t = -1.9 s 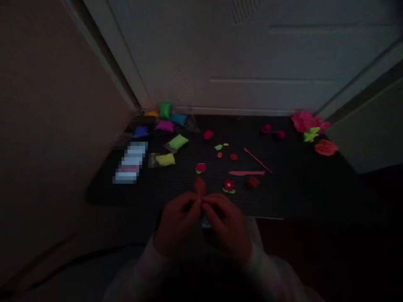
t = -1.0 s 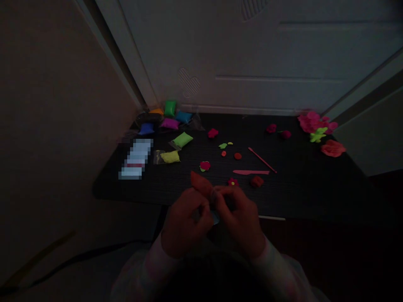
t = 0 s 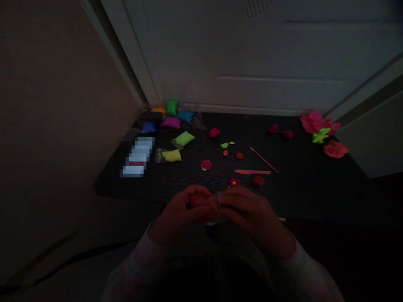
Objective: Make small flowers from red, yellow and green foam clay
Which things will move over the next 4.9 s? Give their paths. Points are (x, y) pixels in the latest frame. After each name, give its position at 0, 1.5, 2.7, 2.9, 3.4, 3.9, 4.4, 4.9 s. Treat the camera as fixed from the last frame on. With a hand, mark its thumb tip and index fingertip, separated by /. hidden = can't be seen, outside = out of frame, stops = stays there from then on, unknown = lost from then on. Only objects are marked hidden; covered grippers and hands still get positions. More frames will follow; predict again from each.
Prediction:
clear bag of orange clay: (204, 202) (202, 200) (157, 120) (152, 111) (177, 116) (211, 165) (211, 187) (212, 195)
left hand: (214, 211)/(210, 197) (204, 202)/(202, 189) unknown
right hand: (221, 209)/(212, 203) (227, 205)/(219, 196) (240, 183)/(237, 181) (231, 191)/(229, 183) (234, 197)/(225, 196) (235, 173)/(232, 160) (224, 181)/(221, 186) (222, 187)/(232, 196)

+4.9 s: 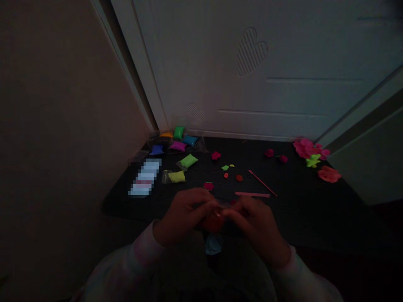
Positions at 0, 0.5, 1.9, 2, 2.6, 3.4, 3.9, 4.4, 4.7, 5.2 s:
clear bag of orange clay: (214, 218) (194, 171) (192, 146) stops
small piece of orange clay: hidden hidden (229, 214) (229, 216) (224, 220) (224, 221) (208, 214) (209, 211) stops
left hand: (215, 204)/(219, 209) (194, 161)/(195, 164) (230, 219)/(234, 215) (231, 219)/(233, 215) (225, 211)/(226, 214) (217, 207)/(222, 209) (204, 203)/(206, 206) (208, 201)/(209, 204) stops
right hand: (223, 210)/(232, 219) (234, 205)/(224, 201) (234, 223)/(225, 218) (233, 222)/(226, 217) (229, 221)/(223, 217) (239, 224)/(231, 222) (277, 214)/(279, 212) (279, 206)/(280, 202) (272, 204)/(269, 200) (262, 207)/(258, 201)

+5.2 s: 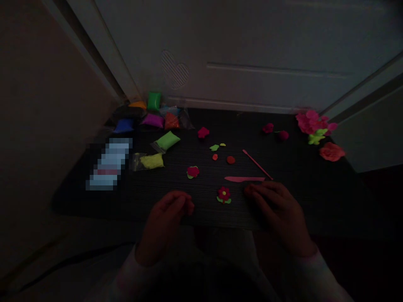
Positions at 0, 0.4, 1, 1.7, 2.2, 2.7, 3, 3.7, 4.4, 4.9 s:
orange-brown clay pot: (250, 190) (251, 191) (233, 220) (225, 222) (225, 222) (223, 222) (223, 225) (220, 229) (219, 237) (223, 238)
left hand: (188, 196)/(188, 198) (188, 196)/(188, 199) (238, 232)/(231, 202) (227, 234)/(228, 208) (228, 237)/(227, 207) (229, 239)/(227, 207) (225, 237)/(227, 214) (226, 242)/(228, 213) (228, 257)/(231, 223) (227, 256)/(228, 223)
right hand: (255, 195)/(250, 187) (251, 199)/(252, 182) (239, 236)/(247, 205) (232, 246)/(231, 217) (232, 234)/(226, 220) (230, 232)/(225, 223) (235, 230)/(224, 222) (228, 230)/(224, 230) (221, 241)/(223, 236) (230, 258)/(227, 234)

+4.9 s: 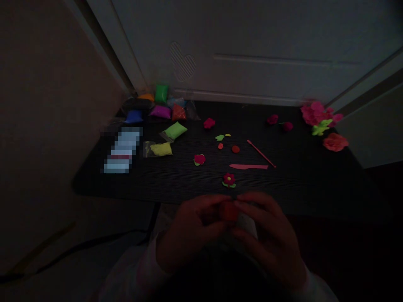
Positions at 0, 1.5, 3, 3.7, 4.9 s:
orange-brown clay pot: (229, 211) (233, 217) (234, 217) (236, 223) (232, 230)
left hand: (232, 225)/(233, 200) (240, 241)/(234, 207) (238, 232)/(235, 209) (237, 235)/(236, 206) (233, 238)/(231, 218)
right hand: (235, 227)/(233, 204) (247, 230)/(234, 220) (238, 220)/(238, 213) (243, 211)/(240, 216) (237, 221)/(231, 220)

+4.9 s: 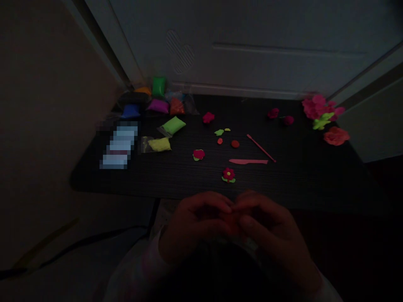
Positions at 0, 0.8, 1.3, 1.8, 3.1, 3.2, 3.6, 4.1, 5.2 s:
orange-brown clay pot: (232, 223) (234, 220) (231, 205) (224, 200) (236, 216) (237, 221) (236, 218) (236, 221) (222, 194)
red clay flower with yellow center and green leaves: (229, 174) (229, 174) (229, 174) (229, 174) (229, 174) (229, 174) (229, 174) (229, 174) (237, 178)
left hand: (233, 231)/(231, 212) (231, 218)/(233, 208) (227, 209)/(225, 200) (227, 209)/(223, 185) (238, 237)/(228, 208) (241, 240)/(230, 211) (243, 246)/(231, 212) (242, 249)/(237, 212) (224, 204)/(217, 181)
right hand: (237, 214)/(230, 214) (232, 203)/(234, 215) (225, 212)/(227, 200) (232, 216)/(228, 200) (242, 235)/(242, 215) (244, 235)/(242, 220) (252, 233)/(245, 236) (251, 235)/(239, 235) (234, 186)/(237, 166)

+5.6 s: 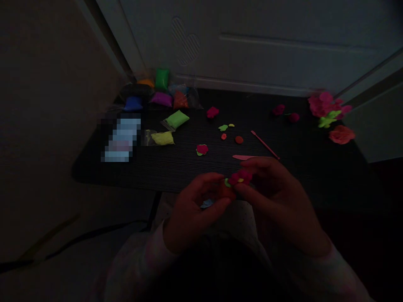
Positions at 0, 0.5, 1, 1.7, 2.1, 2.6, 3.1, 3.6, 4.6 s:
red clay flower with yellow center and green leaves: (239, 179) (238, 181) (239, 181) (238, 179) (238, 181) (235, 182) (230, 176) (232, 177) (236, 181)
right hand: (238, 187)/(242, 166) (237, 189)/(239, 169) (236, 192)/(236, 170) (237, 189)/(236, 171) (236, 189)/(236, 171) (234, 192)/(232, 173) (238, 187)/(233, 177) (238, 189)/(234, 183) (231, 190)/(228, 182)

